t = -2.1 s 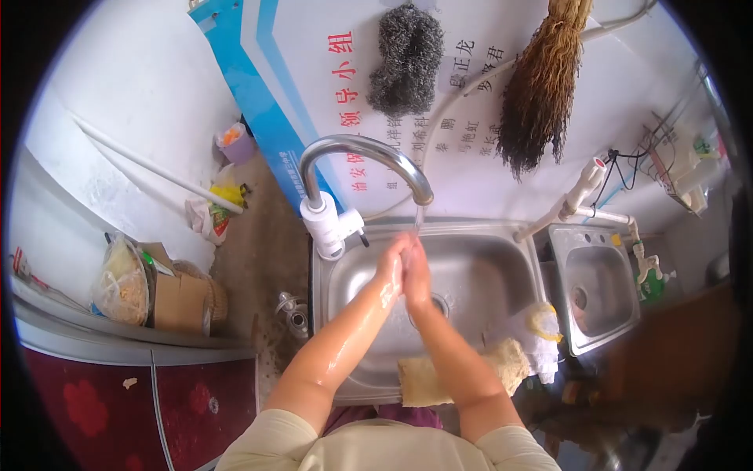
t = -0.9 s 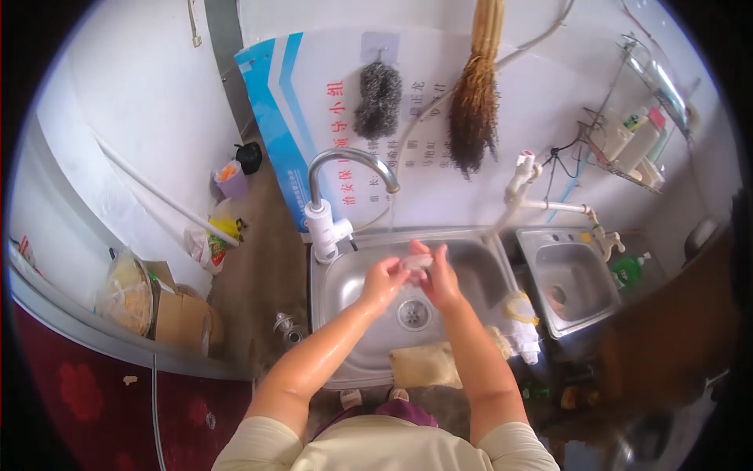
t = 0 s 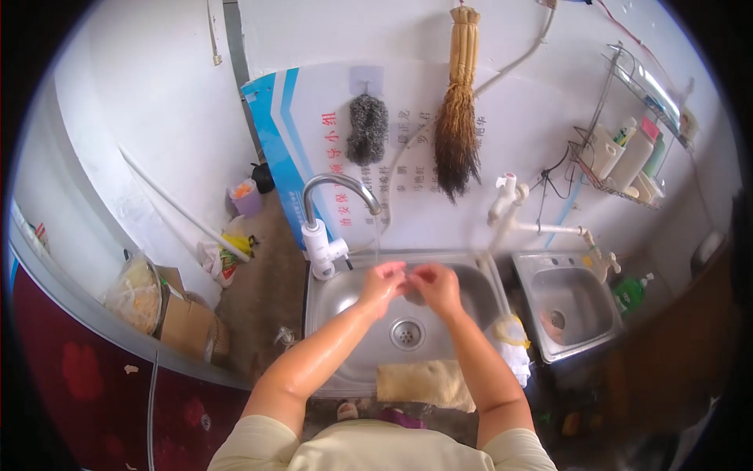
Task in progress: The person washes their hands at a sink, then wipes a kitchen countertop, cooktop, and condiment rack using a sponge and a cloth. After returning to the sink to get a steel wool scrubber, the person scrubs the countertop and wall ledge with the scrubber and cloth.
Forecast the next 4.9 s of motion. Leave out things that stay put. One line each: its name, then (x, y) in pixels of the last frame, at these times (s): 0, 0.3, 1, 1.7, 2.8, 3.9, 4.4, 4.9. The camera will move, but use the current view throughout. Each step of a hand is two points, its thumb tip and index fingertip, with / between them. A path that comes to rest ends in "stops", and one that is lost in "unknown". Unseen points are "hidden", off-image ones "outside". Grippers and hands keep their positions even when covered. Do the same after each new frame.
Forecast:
pink-edged gray scouring pad: (413, 291) (415, 245) (395, 183) (405, 185) stops
yellow-edged gray sponge: (509, 331) (509, 331) (509, 331) (509, 331) (370, 275) hidden (368, 273) hidden
left hand: (401, 273)/(404, 264) (394, 273)/(397, 266) (361, 306)/(369, 304) (386, 356)/(399, 329) (376, 262)/(387, 256) (374, 258)/(388, 257) (363, 255)/(384, 255) (373, 263)/(387, 267)
right hand: (414, 275)/(418, 272) (420, 210)/(424, 209) (411, 153)/(415, 151) (402, 347)/(407, 332) (376, 283)/(384, 264) (379, 263)/(387, 246) (371, 270)/(373, 257) (382, 257)/(374, 268)

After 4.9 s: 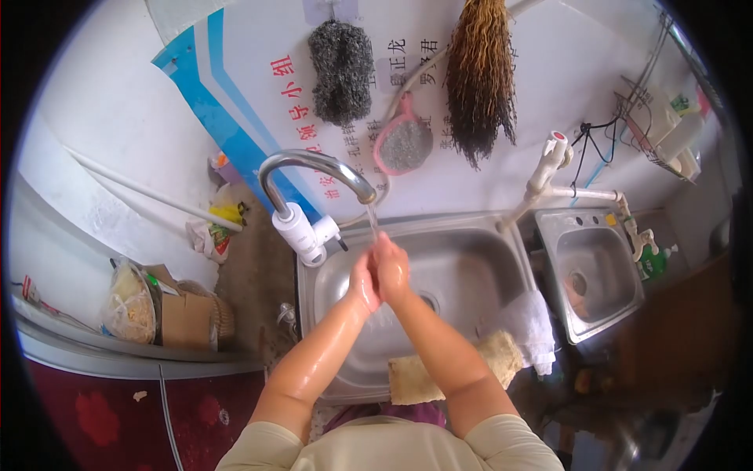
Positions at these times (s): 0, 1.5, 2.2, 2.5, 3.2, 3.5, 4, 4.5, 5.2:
yellow-edged gray sponge: hidden (383, 264) (388, 290) (415, 326) outside outside outside outside outside
left hand: (371, 244)/(389, 248) (358, 254)/(357, 248) (352, 265)/(355, 249) (406, 325)/(412, 313) outside outside outside outside outside
right hand: (383, 237)/(373, 252) (386, 261)/(383, 253) (396, 272)/(387, 282) (414, 336)/(434, 305) outside outside outside outside outside

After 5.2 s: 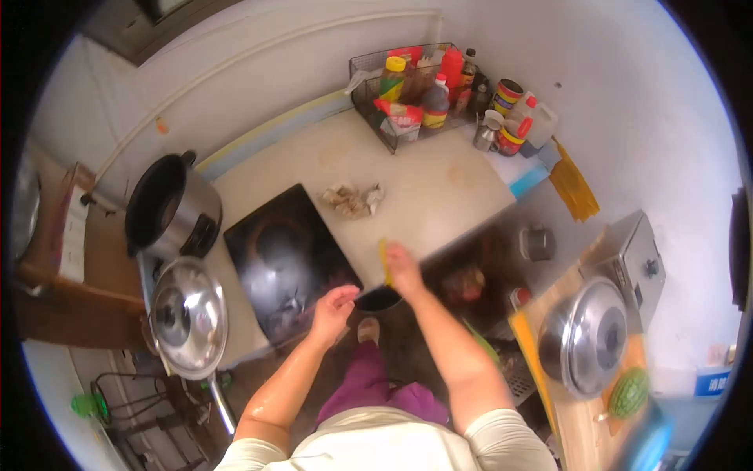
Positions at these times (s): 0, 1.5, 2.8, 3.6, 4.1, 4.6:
yellow-edged gray sponge: (387, 260) (493, 178) (377, 179) (321, 143) (297, 159) (300, 150)
stained whitish cloth: (353, 200) (369, 210) (369, 207) (360, 197) stops
left hand: (352, 306)/(355, 292) (362, 194)/(353, 174) (361, 195)/(348, 175) (352, 191)/(329, 177) (354, 193)/(337, 181) (354, 191)/(339, 180)
right hand: (386, 262)/(385, 253) (482, 182)/(493, 168) (379, 191)/(375, 173) (326, 156)/(316, 145) (302, 164)/(295, 149) (304, 151)/(301, 141)

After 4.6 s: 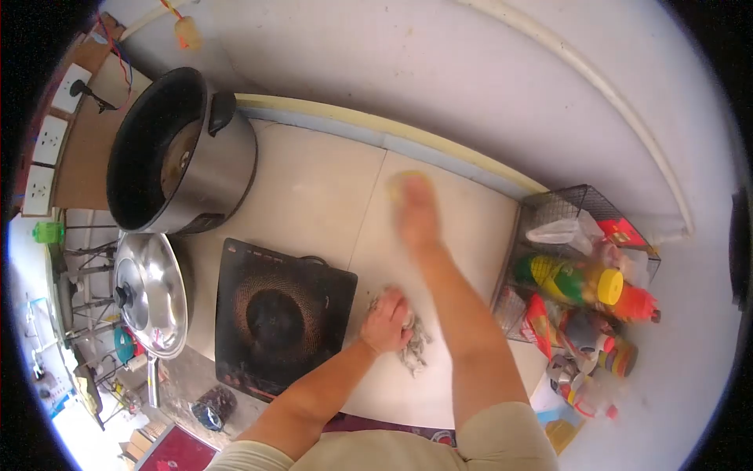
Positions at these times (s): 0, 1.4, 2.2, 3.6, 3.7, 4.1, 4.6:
yellow-edged gray sponge: (408, 193) (272, 101) (524, 178) (452, 295) (452, 294) (456, 291) (470, 304)
stained whitish cloth: (408, 336) hidden (342, 211) (340, 209) (342, 209) (345, 184) (415, 321)
left hand: (407, 327)/(406, 300) (317, 196)/(295, 166) (317, 196)/(297, 166) (314, 192)/(277, 175) (324, 196)/(283, 187) (345, 169)/(327, 143) (428, 319)/(450, 295)
right hand: (412, 203)/(421, 180) (278, 106)/(280, 103) (508, 186)/(529, 172) (446, 314)/(454, 303) (444, 312)/(454, 303) (445, 307)/(455, 299) (462, 315)/(477, 297)

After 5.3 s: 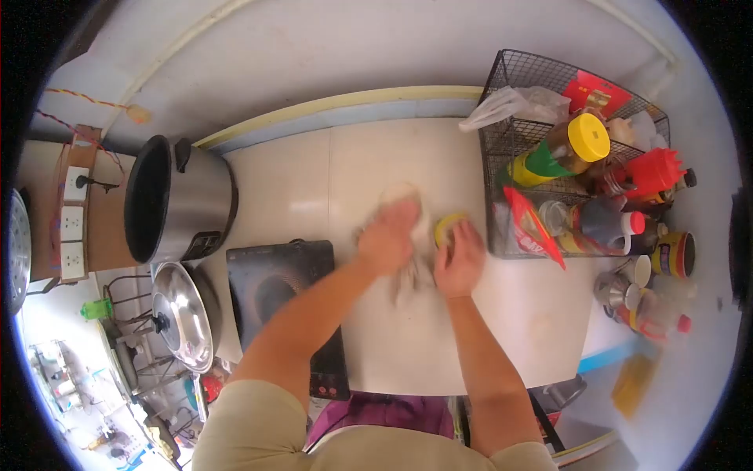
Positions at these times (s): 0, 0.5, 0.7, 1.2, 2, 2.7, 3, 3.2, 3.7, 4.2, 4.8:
yellow-edged gray sponge: (449, 232) (493, 300) (511, 300) stops
stained whitish cloth: (401, 254) (420, 302) (427, 243) (459, 182) (416, 200) (406, 321) (378, 320) (377, 299) (284, 251) (243, 279) (354, 235)
black induction cooktop: (285, 311) (285, 311) (285, 311) (285, 311) (285, 311) (285, 311) (285, 311) (291, 313) (282, 309) (281, 306) (299, 306)
left hand: (408, 243)/(414, 207) (421, 298)/(448, 277) (438, 238)/(458, 213) (463, 175)/(473, 144) (416, 185)/(404, 157) (397, 339)/(376, 307) (285, 375)/(261, 356) (267, 370)/(234, 360) (272, 350)/(234, 341) (270, 347)/(233, 339) (273, 339)/(239, 328)
right hand: (447, 246)/(457, 226) (492, 311)/(491, 297) (509, 315)/(514, 298) (509, 313)/(516, 295) (510, 311)/(515, 295) (495, 315)/(507, 296) (382, 329)/(379, 311) (372, 301)/(374, 291) (282, 249)/(283, 220) (226, 299)/(218, 283) (350, 246)/(365, 232)

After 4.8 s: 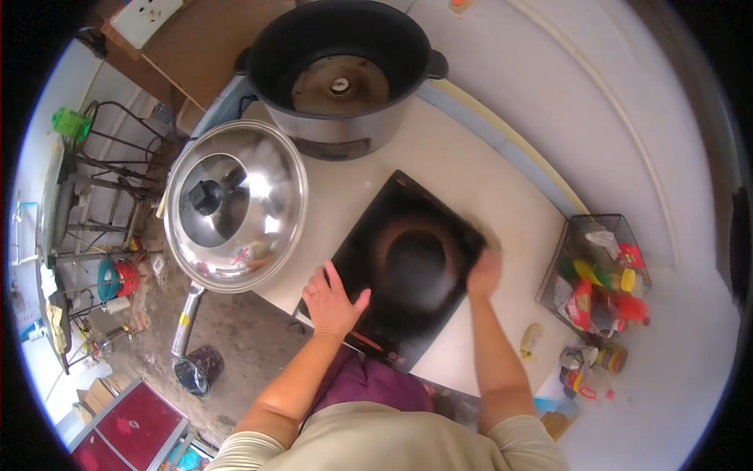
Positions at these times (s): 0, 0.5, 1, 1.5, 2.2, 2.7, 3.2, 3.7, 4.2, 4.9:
stained whitish cloth: (485, 244) (482, 227) (475, 230) (468, 236) (467, 215) (469, 236) (469, 224) (470, 230) (467, 244) (457, 275)
black induction cooktop: (400, 271) (398, 267) (403, 263) (402, 261) (401, 257) (399, 257) (398, 254) (401, 255) (404, 253) (401, 246)
left hand: (364, 292)/(326, 261) (363, 293)/(328, 260) (365, 287)/(329, 257) (364, 286)/(329, 256) (362, 284)/(329, 255) (362, 283)/(330, 254) (362, 280)/(328, 253) stops
right hand: (481, 250)/(491, 246) (465, 240)/(479, 221) (477, 217)/(480, 216) (464, 227)/(475, 215) (479, 202)/(482, 212) (466, 239)/(475, 222) (460, 207)/(470, 198) (467, 204)/(472, 202) (468, 223)/(487, 211) (464, 244)/(489, 233)

